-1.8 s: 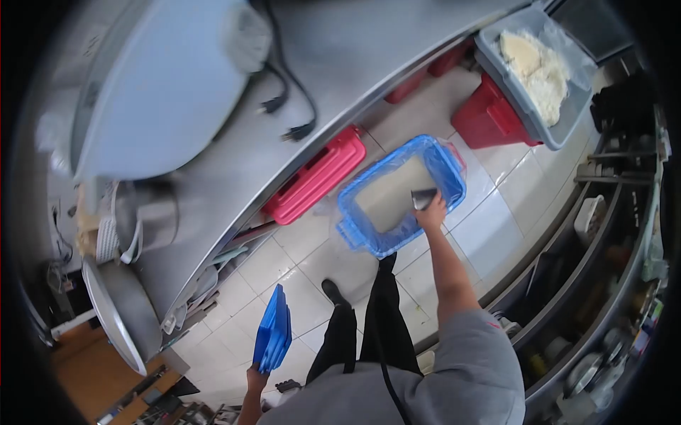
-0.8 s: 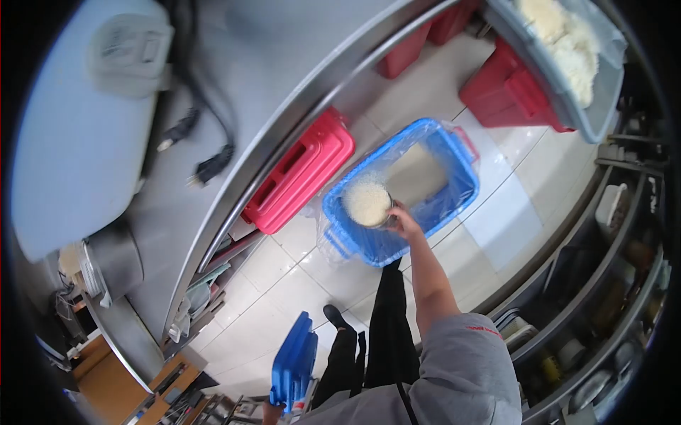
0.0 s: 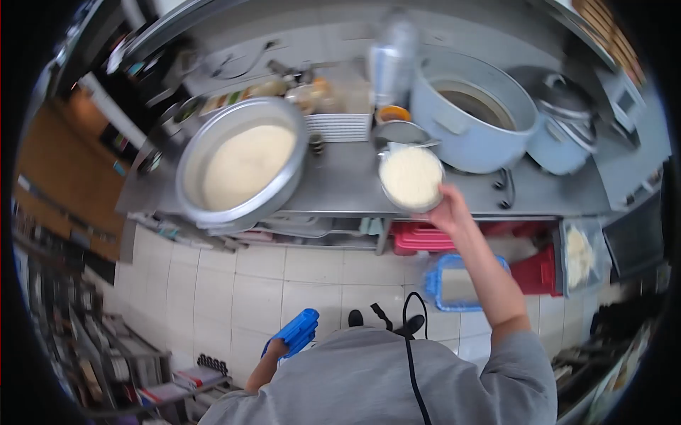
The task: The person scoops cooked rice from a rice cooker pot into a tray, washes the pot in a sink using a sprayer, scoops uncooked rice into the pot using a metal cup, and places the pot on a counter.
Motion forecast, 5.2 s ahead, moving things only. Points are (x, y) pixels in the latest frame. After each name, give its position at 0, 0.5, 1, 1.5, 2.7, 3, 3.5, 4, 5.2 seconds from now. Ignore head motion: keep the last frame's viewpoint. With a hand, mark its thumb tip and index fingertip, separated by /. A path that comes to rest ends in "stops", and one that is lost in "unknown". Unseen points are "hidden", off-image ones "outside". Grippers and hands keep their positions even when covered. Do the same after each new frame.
small metal cup: (411, 178) (223, 75) (429, 211) (484, 284) hidden hidden hidden hidden hidden
blue plastic bin lid: (294, 333) (283, 348) (311, 326) (441, 296) (494, 273) (495, 270) (520, 251) (516, 242) (507, 224)
blue plastic-lined rice bin: (464, 283) (464, 283) (464, 283) (464, 283) (464, 283) (471, 283) (501, 262) (504, 250) (507, 228)
left hand: (287, 345)/(284, 342) (281, 360)/(279, 359) (307, 341)/(298, 335) (404, 307)/(396, 295) (455, 274)/(464, 251) (459, 281)/(464, 259) (498, 286)/(492, 269) (494, 268)/(488, 250) (442, 347)/(430, 342)
right hand: (441, 185)/(420, 177) (237, 93)/(205, 63) (434, 230)/(441, 182) (483, 317)/(499, 302) (486, 292)/(485, 310) (488, 289)/(490, 304) (517, 266)/(525, 254) (504, 272)/(513, 255) (553, 330)/(552, 329)

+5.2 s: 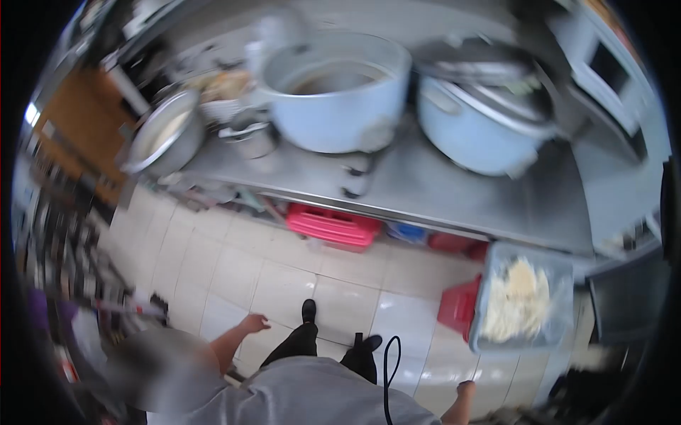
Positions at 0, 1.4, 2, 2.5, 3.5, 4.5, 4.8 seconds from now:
large metal rice cooker pot: (167, 134) (167, 134) (165, 136) (143, 136) (121, 146) (128, 138) (128, 143)
left hand: (271, 329)/(266, 320) (138, 194)/(143, 196) (129, 157)/(135, 158) (111, 150)/(116, 150) (98, 166)/(99, 166) (105, 155)/(106, 155) (105, 164)/(107, 164)
right hand: (460, 386)/(460, 384) (184, 134)/(193, 124) (179, 127)/(180, 130) (148, 118)/(153, 115) (123, 130)/(125, 130) (129, 131)/(131, 131) (129, 135)/(130, 135)

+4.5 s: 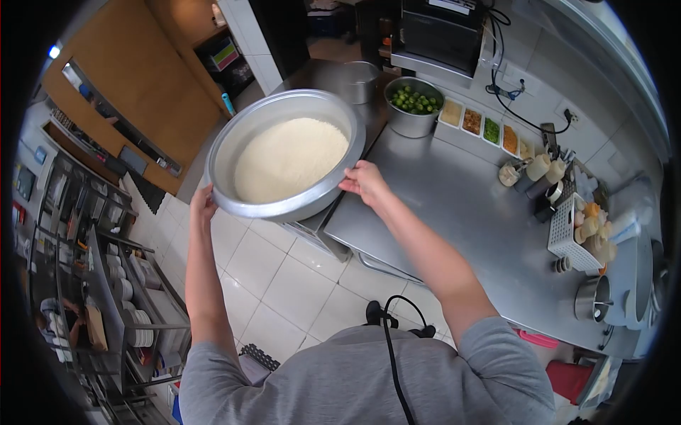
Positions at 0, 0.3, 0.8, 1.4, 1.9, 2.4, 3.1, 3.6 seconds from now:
large metal rice cooker pot: (285, 155) (285, 165) (292, 151) (310, 156) stops
left hand: (210, 182)/(214, 181) (209, 202)/(216, 202) (232, 198)/(240, 196) (563, 202)/(558, 182) (635, 289)/(639, 281) (648, 305)/(651, 298) (640, 308)/(637, 313) (641, 311)/(641, 309)
right hand: (345, 169)/(344, 168) (346, 183)/(345, 181) (402, 215)/(401, 206) (531, 408)/(520, 411) outside (601, 393)/(606, 393) unknown

